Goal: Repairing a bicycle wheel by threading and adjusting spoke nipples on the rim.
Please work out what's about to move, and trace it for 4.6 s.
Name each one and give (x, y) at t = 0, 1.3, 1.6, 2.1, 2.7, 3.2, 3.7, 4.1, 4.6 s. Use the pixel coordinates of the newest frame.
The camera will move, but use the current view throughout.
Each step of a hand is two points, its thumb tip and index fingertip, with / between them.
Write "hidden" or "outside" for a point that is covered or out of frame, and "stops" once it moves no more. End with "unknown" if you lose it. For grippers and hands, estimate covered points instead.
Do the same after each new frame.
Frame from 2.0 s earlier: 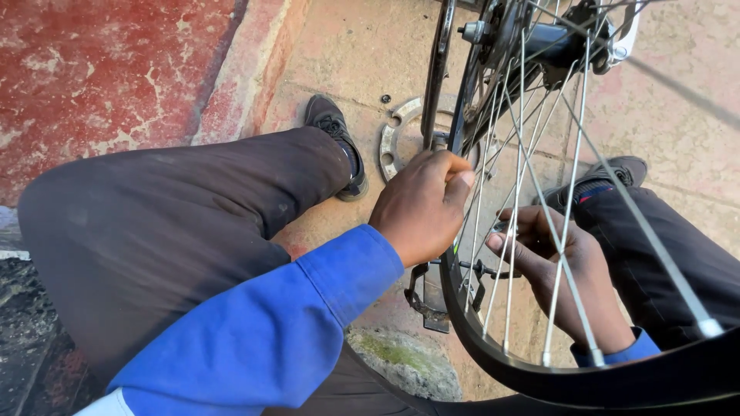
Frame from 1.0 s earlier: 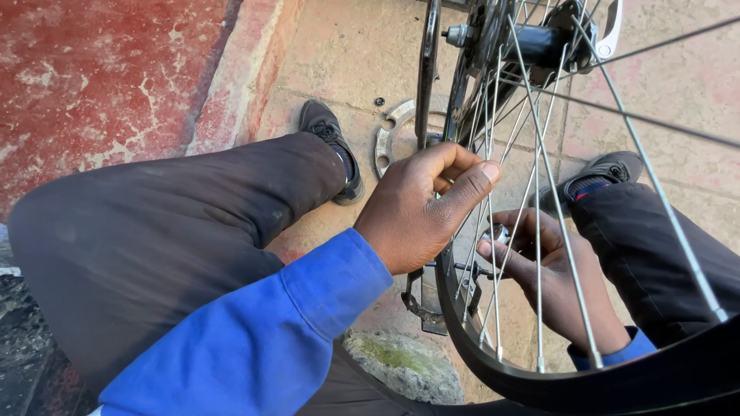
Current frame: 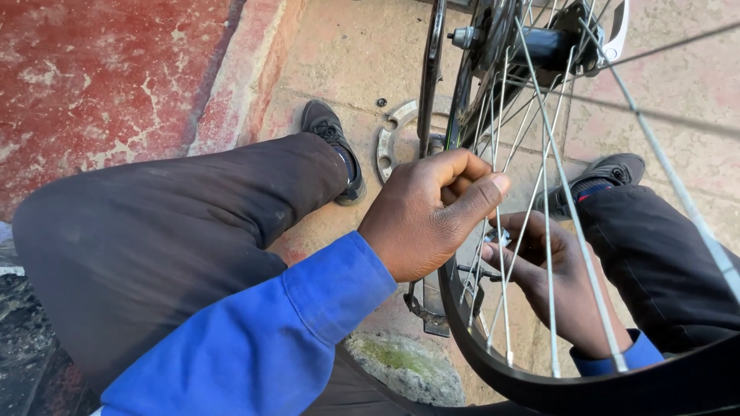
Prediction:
round silver spoke wrench: (497, 237) (464, 256) (463, 259) (466, 257) (465, 265) (469, 279) (463, 271) (461, 272) (467, 255)
left hand: (496, 186)/(492, 197) (503, 179)/(501, 198) (501, 183)/(496, 201) (501, 184)/(498, 201) (487, 173)/(503, 185) (478, 222)/(473, 169) (477, 220)/(474, 205) (475, 221)/(475, 206) (461, 188)/(454, 199)
right hand: (487, 255)/(489, 233) (446, 279)/(464, 264) (448, 278)/(461, 264) (448, 275)/(455, 261) (465, 286)/(452, 261) (484, 301)/(460, 271) (471, 295)/(455, 265) (479, 282)/(462, 267) (477, 262)/(472, 238)

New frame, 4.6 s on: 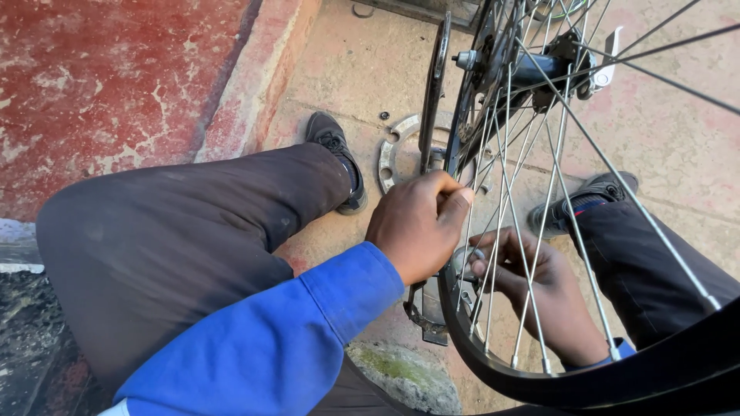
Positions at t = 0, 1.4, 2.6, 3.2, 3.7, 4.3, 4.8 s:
black spoked bicycle wheel: (539, 69) (540, 74) (534, 73) (535, 69) (532, 68) (536, 66) (558, 60)
round silver spoke wrench: (468, 261) (503, 248) (508, 258) stops
left hand: (465, 197)/(457, 206) (488, 163)/(490, 200) (428, 258)/(415, 267) (435, 257)/(418, 274) (427, 254)/(412, 272) (446, 215)/(452, 187) (491, 166)/(502, 193)
right hand: (478, 268)/(473, 245) (515, 253)/(513, 233) (502, 248)/(503, 239) (499, 244)/(502, 244) stops

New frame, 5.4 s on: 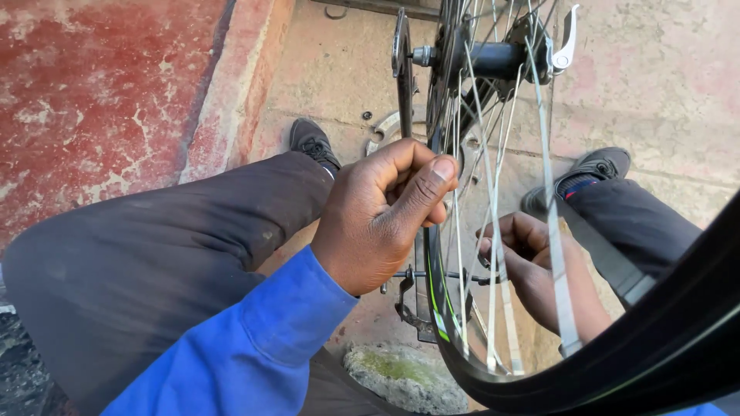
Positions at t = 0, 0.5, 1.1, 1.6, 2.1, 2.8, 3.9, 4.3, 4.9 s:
black spoked bicycle wheel: (497, 60) (499, 60) (498, 60) (488, 63) (476, 70) (493, 65) (463, 81) (459, 81) (475, 73)
left hand: (447, 171)/(448, 192) (455, 179)/(450, 196) (455, 179)/(451, 194) (469, 205)/(491, 197) (468, 203)/(510, 160) (439, 203)/(448, 218) (448, 203)/(473, 219) (468, 226)/(476, 220) (461, 227)/(462, 216)
right hand: (481, 243)/(484, 253) (489, 251)/(488, 250) (481, 245)/(482, 253) (477, 250)/(480, 258) (479, 251)/(476, 253) (480, 254)/(475, 253) (479, 255)/(477, 257) (487, 257)/(483, 250) (481, 257)/(474, 244)

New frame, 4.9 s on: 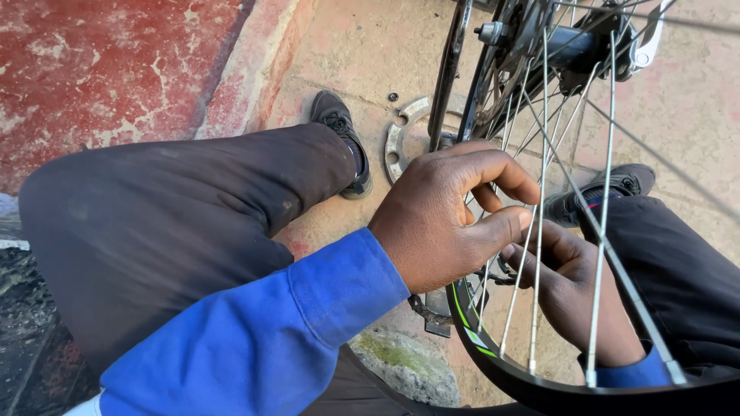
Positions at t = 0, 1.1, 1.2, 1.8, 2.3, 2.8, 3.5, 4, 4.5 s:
round silver spoke wrench: (506, 261) (508, 263) (508, 263) (505, 261) (487, 265) (481, 274) (476, 282) stops
left hand: (520, 215)/(523, 204) (538, 214)/(528, 216) (534, 214)/(529, 215) (525, 214)/(520, 212) (491, 179)/(489, 149) (483, 216)/(491, 224) (477, 222)/(490, 226) (480, 234)/(490, 221) (487, 236)/(468, 197)
right hand: (510, 253)/(502, 240) (514, 255)/(510, 258) (513, 252)/(512, 255) (506, 250)/(501, 245) (492, 264)/(484, 250) (487, 275)/(479, 258) (496, 284)/(482, 262) (472, 301)/(469, 284) (475, 290)/(464, 249)

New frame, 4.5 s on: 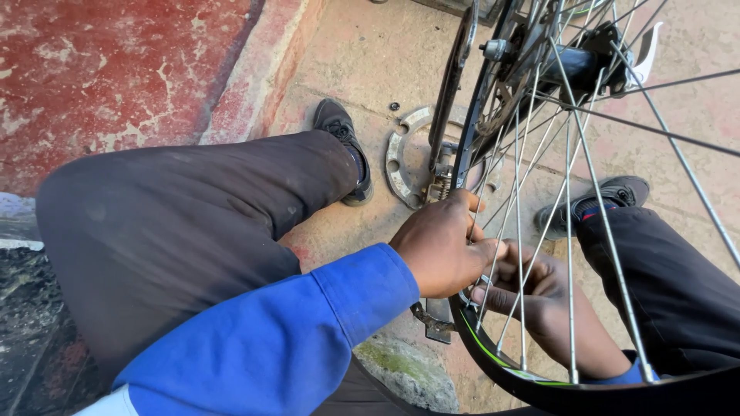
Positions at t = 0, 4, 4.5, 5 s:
round silver spoke wrench: (478, 287) hidden hidden (656, 308)
left hand: (491, 246)/(472, 208) (480, 192)/(475, 198) (506, 200)/(486, 220) (487, 221)/(468, 210)

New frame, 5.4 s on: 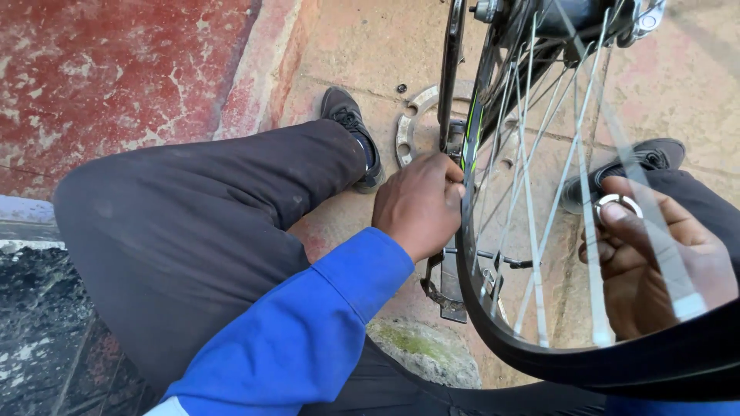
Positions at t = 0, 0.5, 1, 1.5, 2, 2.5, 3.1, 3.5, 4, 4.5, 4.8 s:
round silver spoke wrench: (617, 213) (612, 213) (606, 224) (608, 230) (598, 233) (596, 238) (594, 237) (589, 236) (587, 234) (586, 235) (578, 232)
left hand: (452, 191)/(453, 185) (463, 173)/(460, 179) (512, 174)/(495, 154) (471, 175)/(465, 180) (521, 201)/(497, 180) (508, 197)/(495, 192) (521, 180)/(538, 181) (532, 189)/(565, 140) (522, 184)/(513, 198) (518, 185)/(499, 199) (503, 175)/(496, 184)
right hand: (620, 207)/(614, 184) (606, 216)/(611, 184) (615, 214)/(600, 196) (609, 215)/(596, 200) (607, 214)/(593, 203) (608, 221)/(589, 205) (608, 218)/(588, 204) (600, 220)/(580, 208) (601, 216)/(581, 205) (600, 220)/(578, 206) (588, 227)/(569, 205)

